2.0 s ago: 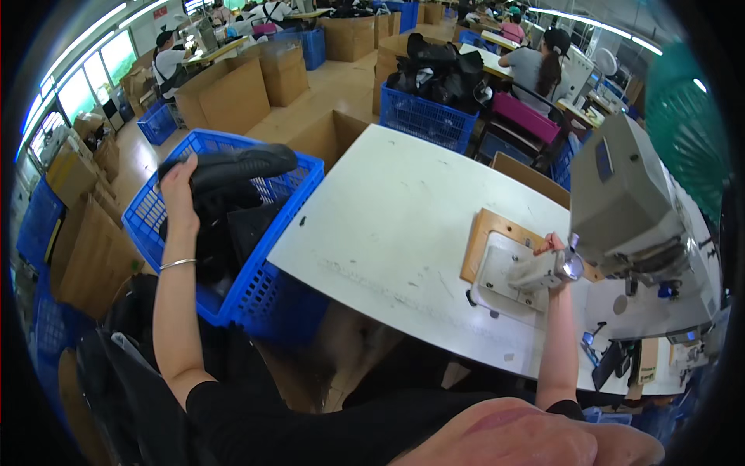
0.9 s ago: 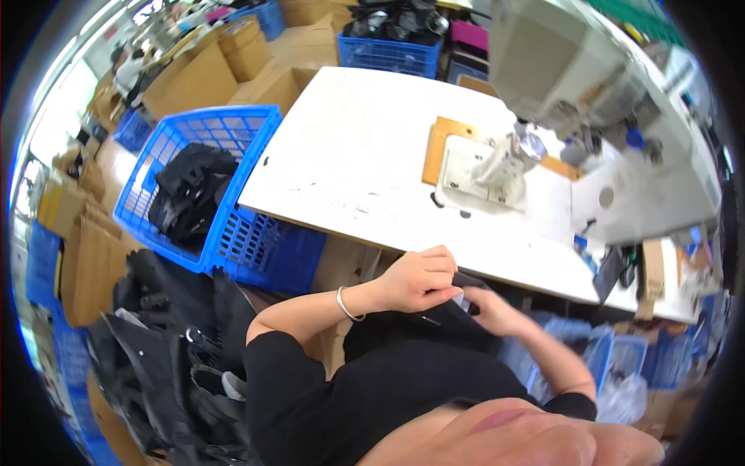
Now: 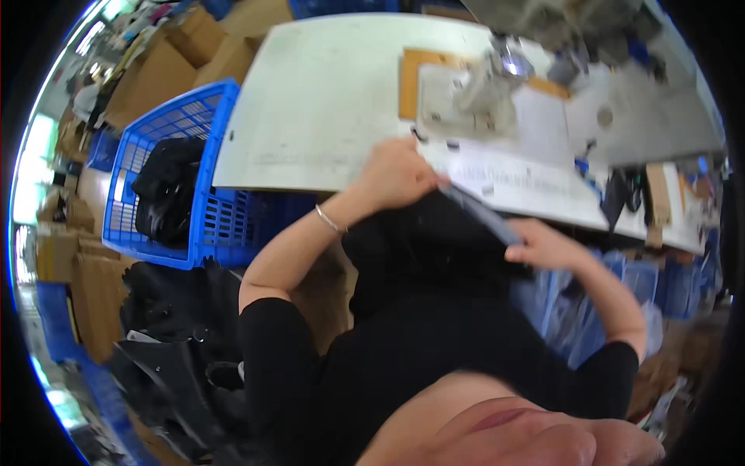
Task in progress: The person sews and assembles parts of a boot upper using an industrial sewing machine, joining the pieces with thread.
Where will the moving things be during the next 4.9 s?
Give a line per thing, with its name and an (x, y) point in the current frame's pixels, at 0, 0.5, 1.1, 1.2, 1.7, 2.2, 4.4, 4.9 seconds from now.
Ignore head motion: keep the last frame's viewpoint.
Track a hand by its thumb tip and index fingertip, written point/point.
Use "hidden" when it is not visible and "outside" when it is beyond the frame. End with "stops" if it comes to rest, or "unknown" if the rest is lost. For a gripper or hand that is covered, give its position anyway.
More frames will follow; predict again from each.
black boot upper with straps: (433, 242) (473, 191) (429, 181) (399, 169) (427, 224) (531, 184) (559, 149) (548, 125)
left hand: (445, 183)/(422, 180) (457, 112)/(433, 133) (411, 128)/(417, 153) (421, 225)/(419, 231) (430, 191)/(427, 184) (482, 134)/(495, 134) (521, 125)/(528, 128) (511, 104)/(513, 108)
right hand: (505, 244)/(511, 239) (550, 133)/(550, 136) (529, 162)/(517, 137) (486, 155)/(466, 127) (465, 138)/(466, 137) (540, 109)/(553, 120) (722, 210)/(718, 199) (614, 159)/(624, 135)

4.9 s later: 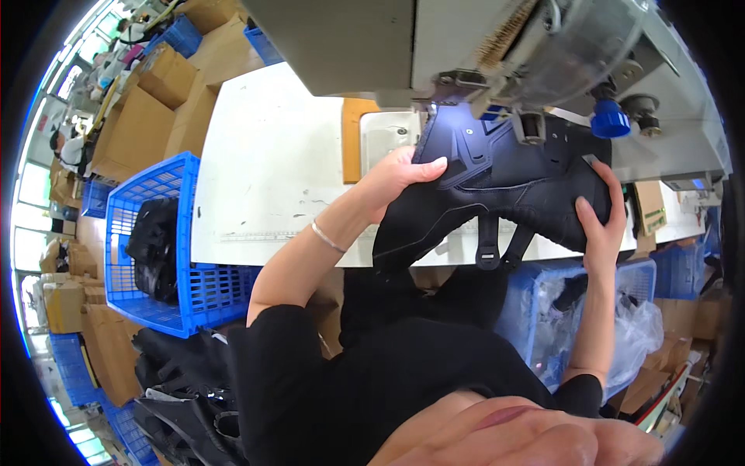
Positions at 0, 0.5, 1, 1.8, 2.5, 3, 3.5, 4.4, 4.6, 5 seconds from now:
black boot upper with straps: (495, 177) (454, 146) (450, 148) (443, 154) (446, 153) (445, 154) (442, 150) stops
left hand: (446, 164)/(455, 160) (390, 125)/(413, 132) (397, 135)/(404, 116) (399, 138)/(405, 121) (387, 131)/(394, 110) (393, 136)/(396, 130) (394, 137)/(385, 112) (396, 133)/(388, 124) stops
right hand: (581, 202)/(597, 165) (552, 106)/(550, 99) (540, 120)/(543, 109) (530, 176)/(553, 119) (529, 179)/(549, 135) (528, 176)/(551, 140) (524, 174)/(547, 141) (525, 160)/(543, 123) (533, 157)/(556, 111) (500, 166)/(481, 137)

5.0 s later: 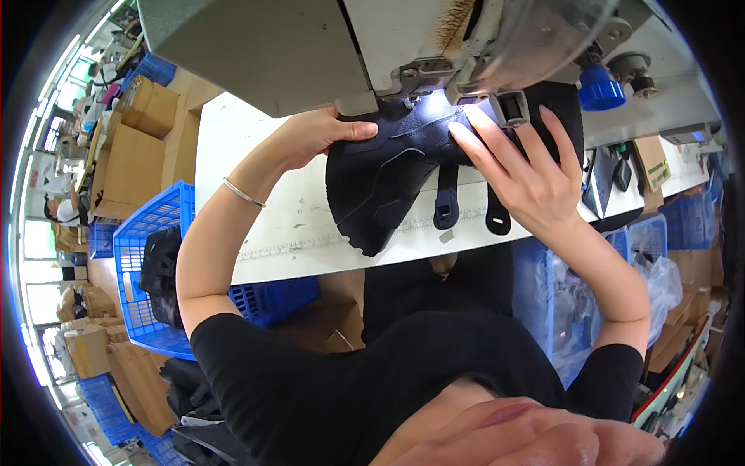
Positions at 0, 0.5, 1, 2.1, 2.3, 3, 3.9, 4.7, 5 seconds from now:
left hand: (376, 129)/(374, 116) (387, 135)/(385, 134) (378, 131)/(385, 145) (399, 143)/(395, 167) (403, 135)/(403, 157) (377, 121)/(393, 129) (396, 124)/(404, 130) (399, 110)/(409, 111) (393, 117)/(403, 125)
right hand: (492, 147)/(467, 119) (500, 126)/(491, 116) (496, 113)/(502, 94) (507, 90)/(500, 79) (512, 80)/(507, 68) (539, 116)/(541, 101) (447, 104)/(447, 121) (470, 107)/(468, 99) (485, 152)/(458, 125)

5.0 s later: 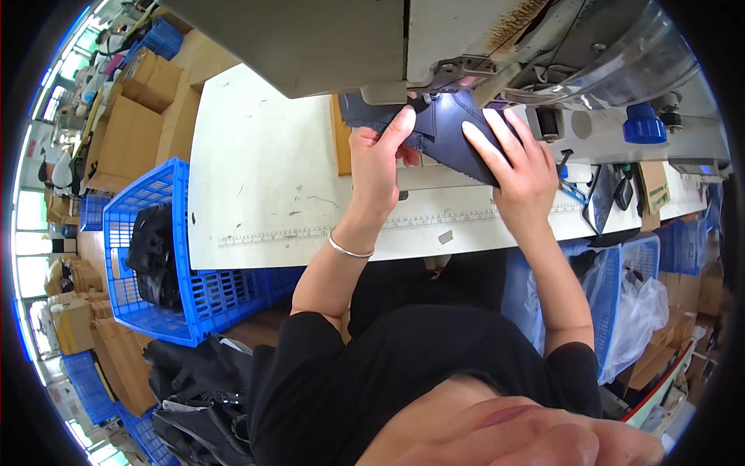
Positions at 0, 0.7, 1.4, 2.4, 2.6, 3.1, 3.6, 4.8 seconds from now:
black boot upper with straps: (445, 122) (440, 114) (336, 126) (442, 198) (447, 195) (452, 192) (441, 187) (402, 189)
left hand: (406, 111)/(415, 121) (400, 106)/(411, 102) (336, 107)/(318, 88) (441, 294)/(458, 273) (435, 285)/(460, 274) (433, 277)/(462, 263) (402, 278)/(438, 257) (418, 287)/(433, 270)
right hand: (496, 157)/(472, 128) (510, 136)/(477, 110) (486, 85)/(491, 69) (465, 107)/(458, 97) (464, 103)/(456, 91) (464, 99)/(468, 98) (467, 102)/(464, 88) (486, 123)/(475, 125)

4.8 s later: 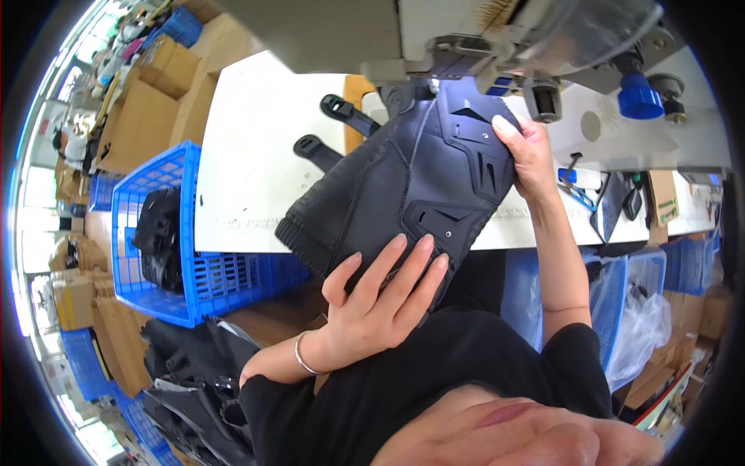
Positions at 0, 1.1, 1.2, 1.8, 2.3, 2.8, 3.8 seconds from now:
black boot upper with straps: (407, 181) (392, 156) (392, 156) (391, 137) (386, 127) (387, 117) (388, 116)
left hand: (418, 280)/(433, 263) (396, 245)/(417, 211) (395, 244)/(416, 210) (373, 216)/(387, 170) (331, 177)/(349, 122) (317, 107)/(345, 85) (307, 95)/(343, 77)
right hand: (495, 121)/(485, 123) (496, 103)/(489, 100) (496, 103)/(488, 100) (499, 100)/(493, 101) (490, 130)/(478, 117) (480, 139)/(468, 129) (474, 127)/(465, 118)

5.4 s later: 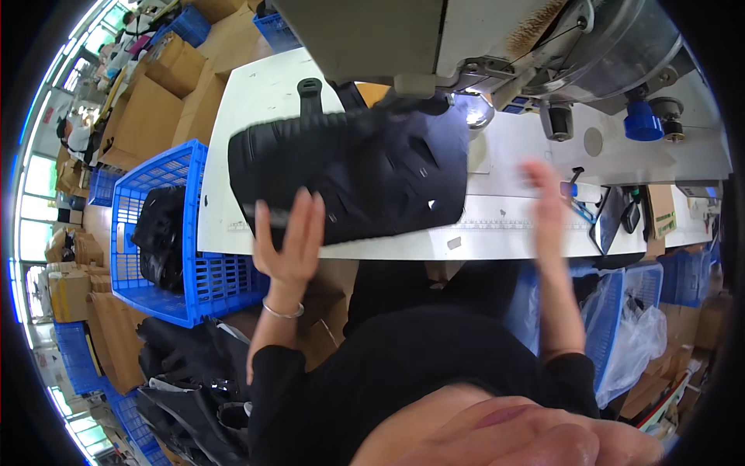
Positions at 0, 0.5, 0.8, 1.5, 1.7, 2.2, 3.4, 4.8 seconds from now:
black boot upper with straps: (361, 169) (378, 186) (376, 186) (359, 179) (361, 174) (360, 165) (363, 133) (294, 176)
left hand: (305, 211)/(315, 198) (352, 255)/(357, 241) (351, 256)/(360, 243) (349, 245)/(341, 225) (348, 243)/(340, 222) (333, 240)/(334, 216) (326, 188)/(329, 155) (204, 234)/(187, 190)
right hand: (532, 195)/(531, 161) (454, 195)/(451, 178) (453, 198)/(450, 180) (440, 181)/(436, 167) (443, 178)/(438, 162) (440, 176)/(433, 162) (449, 178)/(449, 184) (344, 220)/(337, 189)

